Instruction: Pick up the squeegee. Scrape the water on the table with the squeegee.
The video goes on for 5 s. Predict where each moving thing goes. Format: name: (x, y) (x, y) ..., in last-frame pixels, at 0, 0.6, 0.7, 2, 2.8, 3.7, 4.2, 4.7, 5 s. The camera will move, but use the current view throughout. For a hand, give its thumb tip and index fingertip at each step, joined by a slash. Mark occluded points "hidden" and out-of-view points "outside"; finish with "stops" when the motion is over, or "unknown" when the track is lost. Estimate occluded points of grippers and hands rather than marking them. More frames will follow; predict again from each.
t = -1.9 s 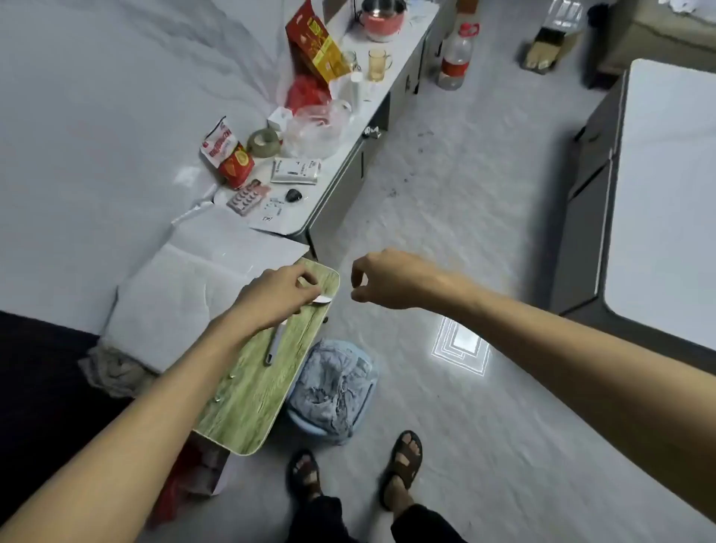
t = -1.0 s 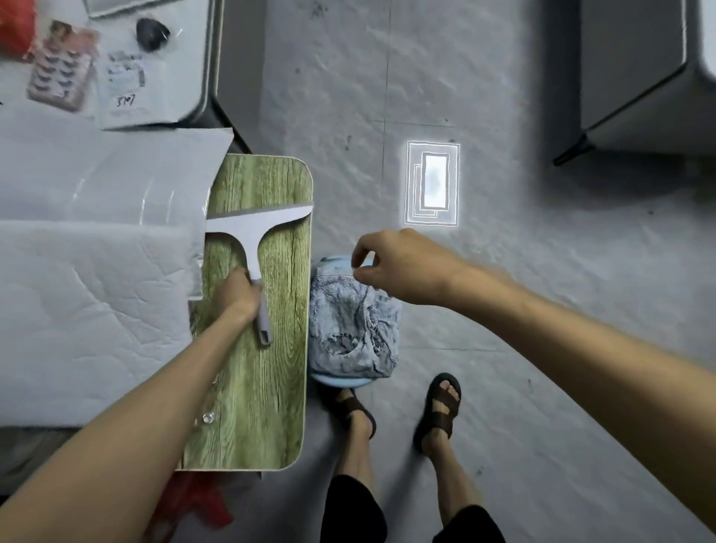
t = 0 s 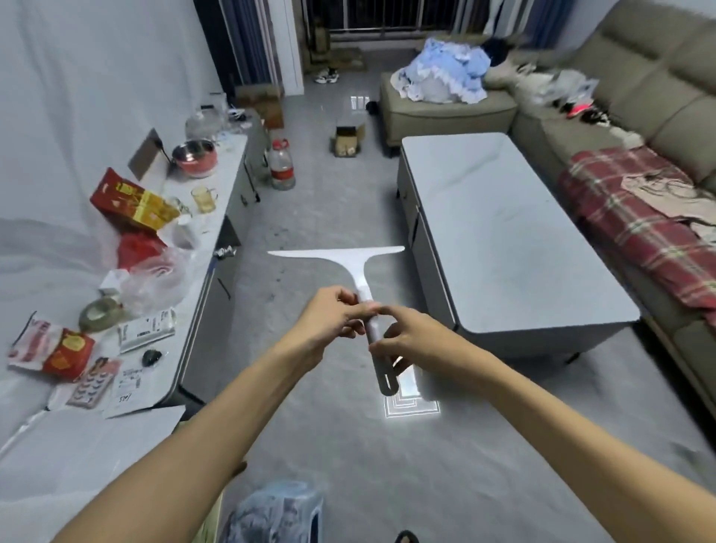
white squeegee with gray handle: (357, 272) (434, 159) (447, 142) (461, 69) (486, 114) (491, 133) (513, 130) (498, 136) (504, 125)
left hand: (386, 300)/(369, 301) (419, 166)/(418, 170) (423, 141)/(422, 145) (437, 56)/(443, 58) (463, 108)/(466, 109) (460, 135)/(463, 138) (459, 134)/(463, 138) stops
right hand: (380, 340)/(370, 310) (446, 174)/(450, 191) (454, 152)/(457, 173) (464, 71)/(461, 76) (486, 108)/(484, 115) (486, 131)/(490, 130) (508, 129)/(506, 131) (493, 128)/(497, 133) (497, 125)/(501, 129)

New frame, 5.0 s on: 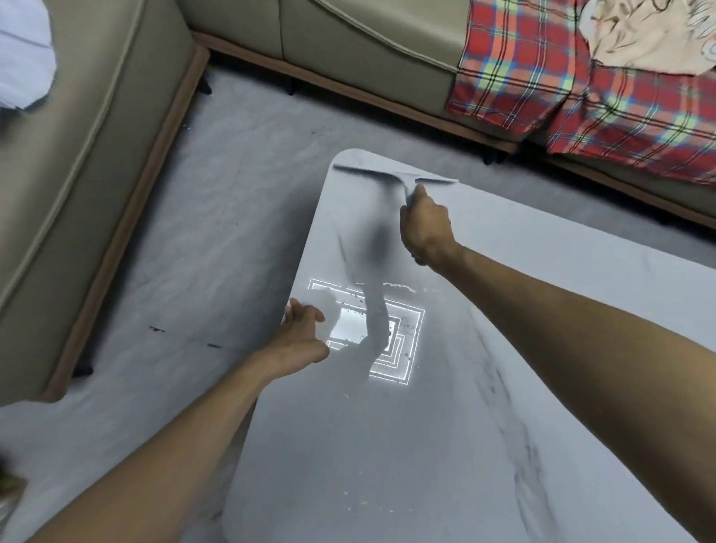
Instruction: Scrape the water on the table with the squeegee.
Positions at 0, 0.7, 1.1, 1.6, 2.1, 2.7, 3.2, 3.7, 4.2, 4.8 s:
white squeegee with gray handle: (406, 181) (330, 312) (373, 351) (315, 408) (419, 412) (339, 475) outside (383, 529) outside outside
left hand: (317, 353)/(322, 319) (260, 341)/(257, 323) (296, 375)/(294, 358) (262, 366)/(262, 356) (284, 402)/(283, 381) (261, 487)/(260, 471) outside/(196, 539) outside/(251, 541) outside outside/(287, 542)
right hand: (406, 213)/(413, 203) (376, 337)/(358, 308) (425, 369)/(401, 345) (360, 418)/(334, 397) (476, 433)/(448, 404) (393, 475)/(359, 459) outside (442, 527)/(407, 511) outside outside/(417, 542)

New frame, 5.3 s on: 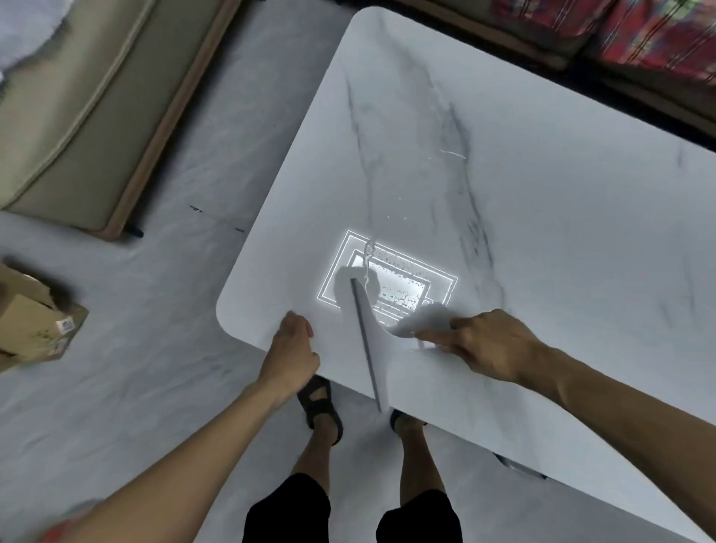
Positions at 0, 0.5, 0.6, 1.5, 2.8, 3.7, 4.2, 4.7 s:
white squeegee with gray handle: (389, 343) (405, 379) (393, 385) (360, 372) (387, 208) (461, 83) (535, 80) (555, 163)
left hand: (301, 352)/(309, 337) (320, 347)/(315, 326) (323, 344)/(312, 322) (302, 320)/(294, 309) (320, 222)/(319, 211) (378, 207)/(373, 189) (387, 205)/(375, 178) (391, 204)/(380, 181)
right hand: (440, 341)/(410, 329) (454, 362)/(420, 361) (440, 363)/(403, 364) (396, 344)/(369, 344) (433, 210)/(412, 200) (494, 120)/(484, 103) (571, 98)/(564, 101) (589, 192)/(576, 191)

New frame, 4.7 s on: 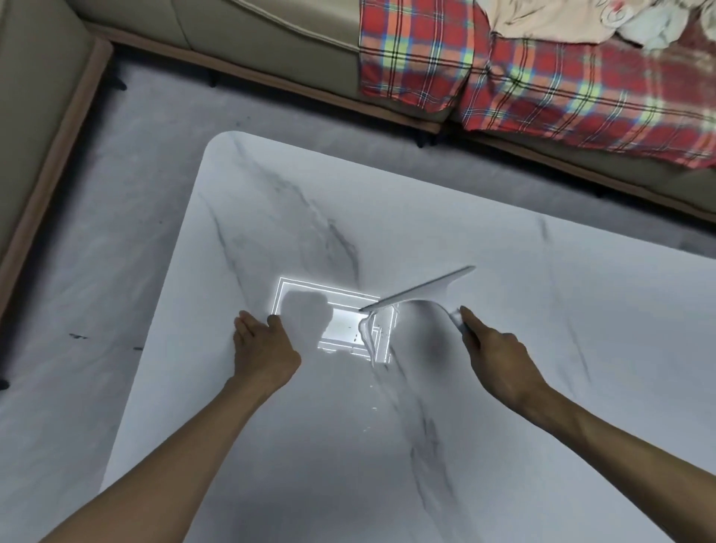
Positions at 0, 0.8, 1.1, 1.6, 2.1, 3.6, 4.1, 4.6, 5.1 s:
white squeegee with gray handle: (433, 293) (467, 298) (489, 217) (393, 292) (420, 339) (258, 409) (468, 301) (473, 213) (503, 288)
left hand: (285, 348)/(270, 317) (321, 360)/(310, 327) (325, 360)/(311, 327) (321, 363)/(307, 337) (289, 375)/(284, 362) (190, 405)/(196, 381) (302, 348)/(309, 326) (334, 344)/(329, 315) (335, 345)/(326, 315)
right hand: (467, 327)/(458, 317) (485, 336)/(483, 314) (498, 239)/(489, 240) (438, 333)/(424, 306) (470, 371)/(459, 337) (318, 373)/(289, 371) (517, 324)/(503, 311) (489, 249)/(489, 235) (526, 318)/(514, 309)

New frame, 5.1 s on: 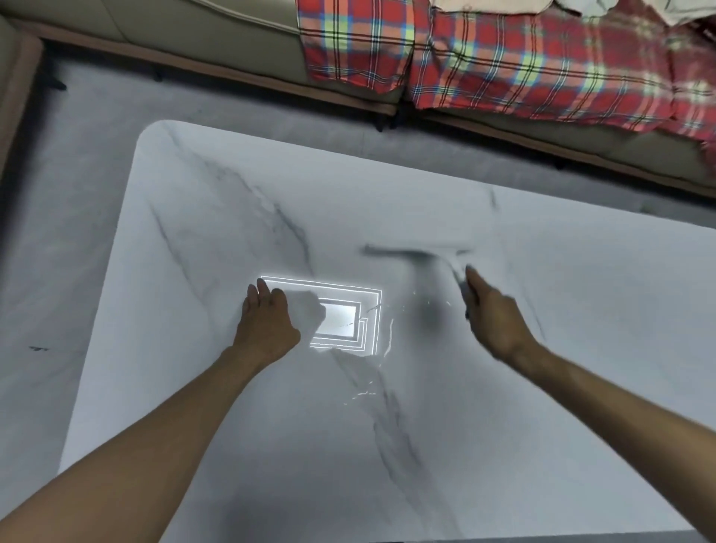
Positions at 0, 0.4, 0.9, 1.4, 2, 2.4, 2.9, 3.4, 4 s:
white squeegee with gray handle: (442, 254) (376, 274) (448, 359) outside (439, 431) outside (242, 470) (432, 433) (421, 517)
left hand: (286, 327)/(277, 299) (285, 419)/(285, 391) (305, 460)/(303, 452) (217, 529)/(213, 525) (292, 499)/(285, 479) outside (209, 541)/(203, 514) (316, 487)/(316, 466) (343, 535)/(351, 523)
right hand: (463, 281)/(455, 274) (410, 305)/(400, 286) (485, 388)/(464, 362) (327, 522)/(293, 517) (504, 442)/(474, 415) outside (303, 451)/(279, 437) (492, 452)/(468, 424) (469, 508)/(443, 496)

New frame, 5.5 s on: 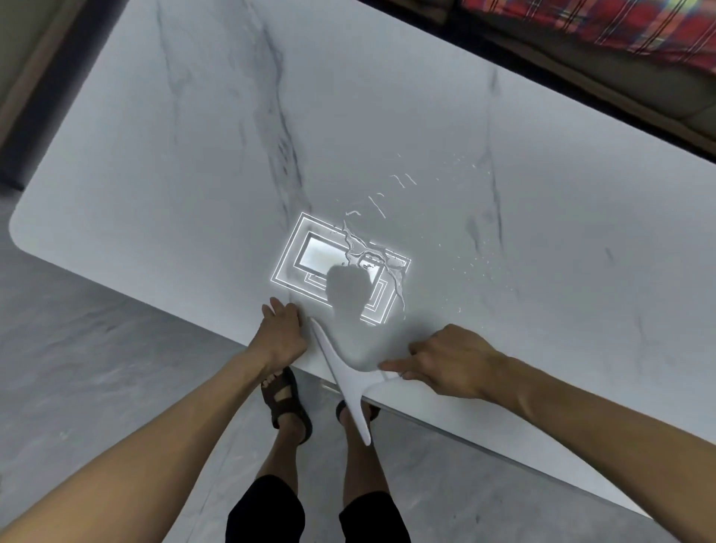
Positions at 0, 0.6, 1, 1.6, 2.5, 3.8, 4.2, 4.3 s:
white squeegee with gray handle: (356, 381) (433, 336) (295, 341) (458, 245) (424, 164) (539, 76) (538, 132) (548, 172)
left hand: (291, 337)/(292, 317) (282, 327)/(285, 317) (246, 308)/(247, 301) (317, 275)/(319, 280) (329, 168)/(335, 163) (369, 176)/(367, 169) (410, 201)/(405, 189) (422, 197)/(412, 183)
right hand: (405, 368)/(378, 360) (478, 334)/(449, 323) (341, 308)/(314, 309) (516, 253)/(493, 241) (475, 168)/(456, 159) (557, 92)/(557, 88) (555, 174)/(554, 157) (569, 210)/(564, 192)

